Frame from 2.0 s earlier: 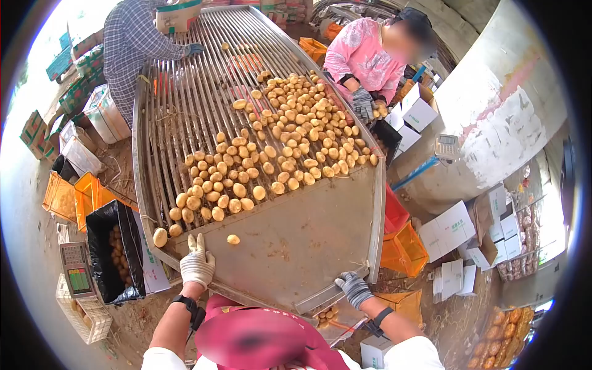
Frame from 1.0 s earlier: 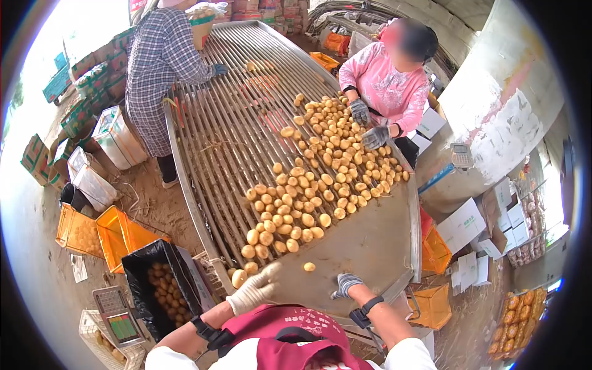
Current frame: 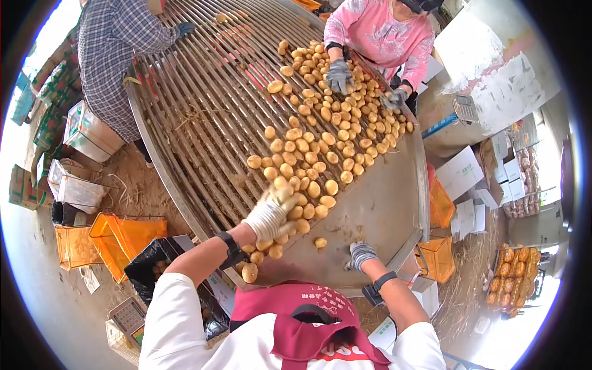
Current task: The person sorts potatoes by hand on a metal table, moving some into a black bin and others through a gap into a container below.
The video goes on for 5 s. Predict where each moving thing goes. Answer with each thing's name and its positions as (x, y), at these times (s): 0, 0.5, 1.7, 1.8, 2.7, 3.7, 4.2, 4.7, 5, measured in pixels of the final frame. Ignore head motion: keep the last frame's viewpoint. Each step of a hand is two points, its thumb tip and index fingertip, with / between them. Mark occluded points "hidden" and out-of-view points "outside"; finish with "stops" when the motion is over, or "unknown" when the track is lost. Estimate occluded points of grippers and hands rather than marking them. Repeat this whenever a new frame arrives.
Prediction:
left hand: (290, 223)/(298, 196) (286, 130)/(286, 111) (298, 178)/(297, 154) (314, 203)/(320, 181) (219, 211)/(215, 190) (244, 220)/(245, 197) (299, 263)/(289, 249) (295, 262)/(282, 249) (296, 261)/(282, 247)
right hand: (346, 271)/(354, 251) (346, 269)/(354, 252) (354, 261)/(355, 253) (354, 261)/(355, 252) (272, 260)/(259, 244) (376, 269)/(377, 255) (394, 271)/(401, 253) (370, 269)/(369, 250) (371, 258)/(370, 239)

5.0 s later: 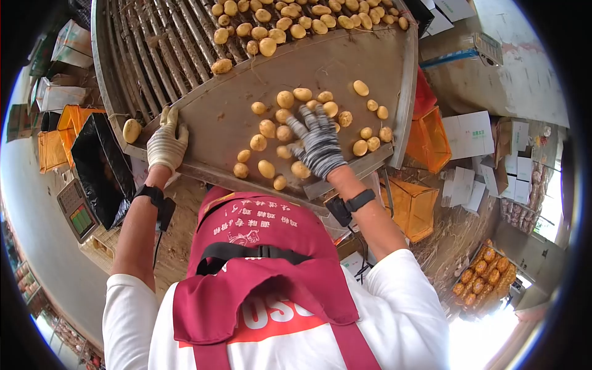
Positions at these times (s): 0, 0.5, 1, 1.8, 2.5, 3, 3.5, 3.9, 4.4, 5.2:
handful of yellow potatoes: hidden hidden hidden (278, 89) (300, 128) (251, 120) (77, 168) hidden hidden hidden
right hand: (291, 149)/(292, 118) (292, 179)/(289, 171) (354, 116)/(354, 104) (270, 96)/(265, 82) (298, 145)/(293, 128) (260, 89)/(236, 99) (82, 165)/(88, 156) (227, 124)/(229, 94) (328, 170)/(333, 143) (308, 146)/(320, 116)

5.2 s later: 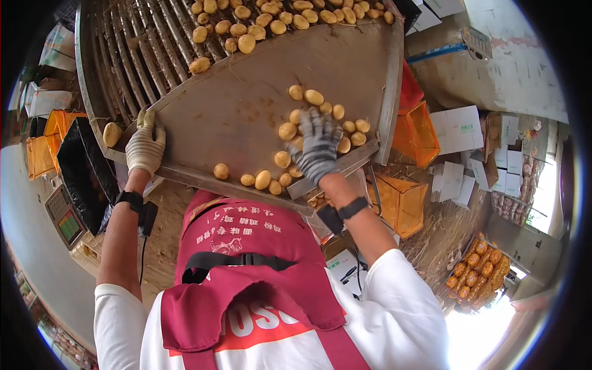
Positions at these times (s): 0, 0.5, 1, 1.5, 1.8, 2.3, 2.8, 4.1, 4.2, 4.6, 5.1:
flat metal bar: (333, 169) (333, 169) (333, 169) (336, 171) (319, 125) (348, 132) (278, 122) (347, 159) (341, 158) (331, 164) (337, 169)
left hand: (158, 127)/(150, 110) (159, 127)/(151, 107) (158, 128)/(151, 108) (158, 126)/(151, 108) (159, 128)/(151, 111) (160, 127)/(151, 111) (161, 125)/(155, 110) (161, 123)/(152, 109) (162, 123)/(152, 110) (160, 124)/(153, 111) (244, 142)/(238, 125)
right hand: (289, 144)/(301, 113) (267, 111)/(276, 90) (332, 168)/(332, 151) (352, 163)/(348, 154) (356, 127)/(351, 111) (346, 140)/(343, 126) (298, 123)/(291, 113) (351, 156)/(349, 151) (350, 158)/(350, 149) (339, 160)/(343, 153) (313, 153)/(334, 145)

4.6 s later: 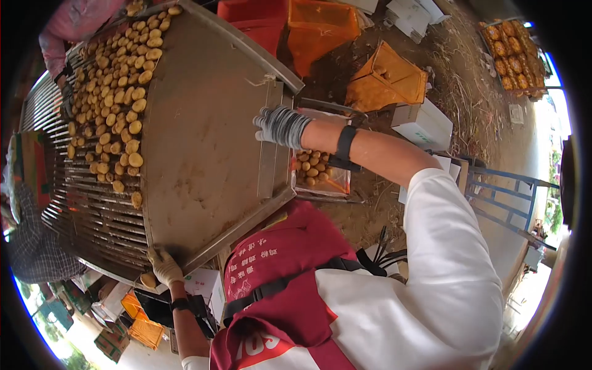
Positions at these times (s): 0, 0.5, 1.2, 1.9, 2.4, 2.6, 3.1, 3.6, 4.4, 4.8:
flat metal bar: (271, 139) (283, 138) (282, 144) (280, 134) (279, 128) stops
left hand: (160, 248)/(151, 246) (186, 215)/(176, 208) (183, 213)/(174, 197) (184, 241)/(175, 230) (168, 236)/(158, 221) (106, 181)/(97, 167) (96, 155)/(85, 139) (136, 183)/(131, 161) (110, 95)/(101, 89) (174, 153)/(167, 126)
right hand: (262, 136)/(261, 126) (239, 158)/(248, 131) (239, 154)/(252, 131) (238, 153)/(252, 130) (240, 150)/(251, 125) stops

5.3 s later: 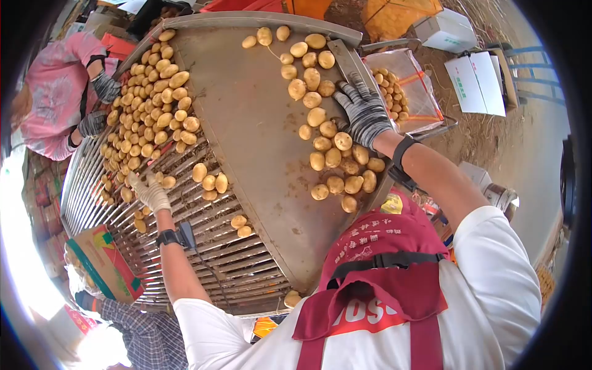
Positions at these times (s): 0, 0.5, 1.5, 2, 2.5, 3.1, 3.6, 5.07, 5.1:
round yellow potato: hidden hidden hidden hidden hidden hidden hidden (295, 161) (290, 143)
left hand: (151, 169)/(134, 168) (216, 172)/(197, 155) (289, 223)/(269, 210) (317, 246)/(300, 236) (308, 252)/(290, 253) (306, 252)/(284, 254) stops
right hand: (343, 123)/(339, 92) (344, 119)/(339, 92) (340, 122)/(339, 92) (342, 123)/(338, 92) (353, 122)/(342, 106) (242, 72)/(215, 56) (244, 115)/(221, 92) (290, 159)/(275, 161) (278, 153)/(267, 151)

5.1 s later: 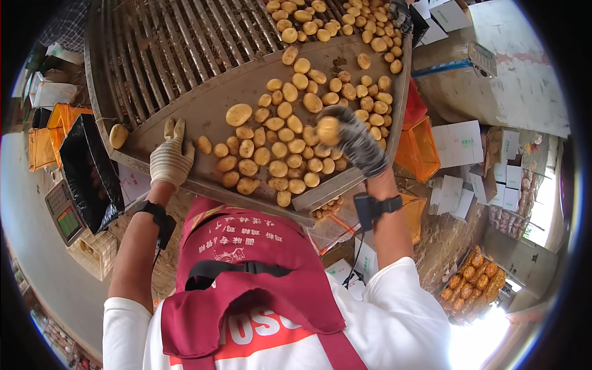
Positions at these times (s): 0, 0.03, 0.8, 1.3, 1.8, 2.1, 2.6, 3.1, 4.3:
large oval potato: (239, 115) (239, 115) (225, 116) (88, 132) hidden hidden hidden hidden hidden
left hand: (186, 143)/(179, 121) (187, 143)/(179, 121) (187, 145)/(178, 122) (195, 156)/(190, 145) (189, 159)/(185, 148) (190, 142)/(182, 120) stops
right hand: (336, 128)/(323, 113) (334, 117)/(324, 105) (236, 125)/(217, 112) (83, 147)/(87, 119) (161, 149)/(157, 123) (273, 164)/(269, 138) (272, 203)/(271, 173) (375, 67)/(390, 56) (300, 149)/(321, 118)

